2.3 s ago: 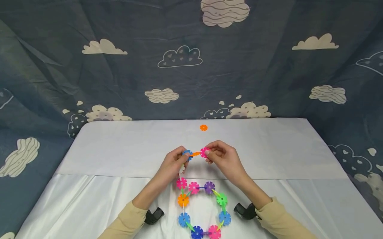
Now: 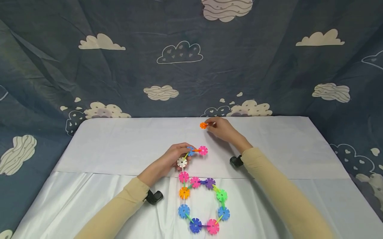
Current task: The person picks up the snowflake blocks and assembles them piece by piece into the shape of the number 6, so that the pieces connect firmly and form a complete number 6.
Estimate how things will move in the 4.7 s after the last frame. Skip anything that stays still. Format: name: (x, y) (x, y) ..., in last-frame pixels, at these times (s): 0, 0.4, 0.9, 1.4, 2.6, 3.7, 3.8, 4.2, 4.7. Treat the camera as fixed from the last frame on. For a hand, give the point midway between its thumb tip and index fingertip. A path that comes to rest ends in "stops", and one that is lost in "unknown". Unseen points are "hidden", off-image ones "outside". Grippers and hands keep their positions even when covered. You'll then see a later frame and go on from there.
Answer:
multicolored snowflake block assembly: (199, 183) (199, 182) (199, 182) (199, 182) (199, 183) (200, 180) (199, 180) (202, 168) (204, 156)
orange snowflake block: (203, 125) (205, 128) (210, 139) (213, 150) (211, 151) (214, 150) (214, 150) (214, 138) (214, 130)
pink snowflake block: (203, 151) (203, 152) (203, 151) (204, 152) (204, 150) (207, 149) (206, 149) (207, 137) (208, 130)
left hand: (199, 150) (201, 150) (204, 151) (205, 152) (205, 151) (199, 148) (199, 148) (200, 137) (201, 131)
right hand: (211, 126) (209, 129) (215, 139) (220, 150) (217, 153) (221, 178) (221, 182) (223, 171) (224, 160)

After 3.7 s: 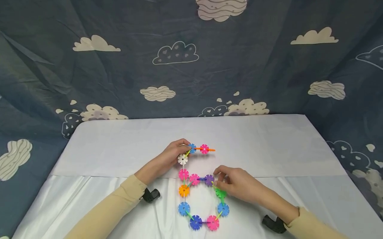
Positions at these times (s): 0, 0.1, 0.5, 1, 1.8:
multicolored snowflake block assembly: (198, 180) (198, 180) (201, 168) (202, 156) (200, 156)
orange snowflake block: (212, 150) (212, 150) (211, 137) (212, 130) (214, 130)
pink snowflake block: (205, 149) (204, 149) (205, 137) (206, 130) (208, 132)
left hand: (197, 148) (197, 148) (197, 137) (199, 131) (199, 129)
right hand: (219, 178) (220, 182) (222, 171) (222, 159) (223, 154)

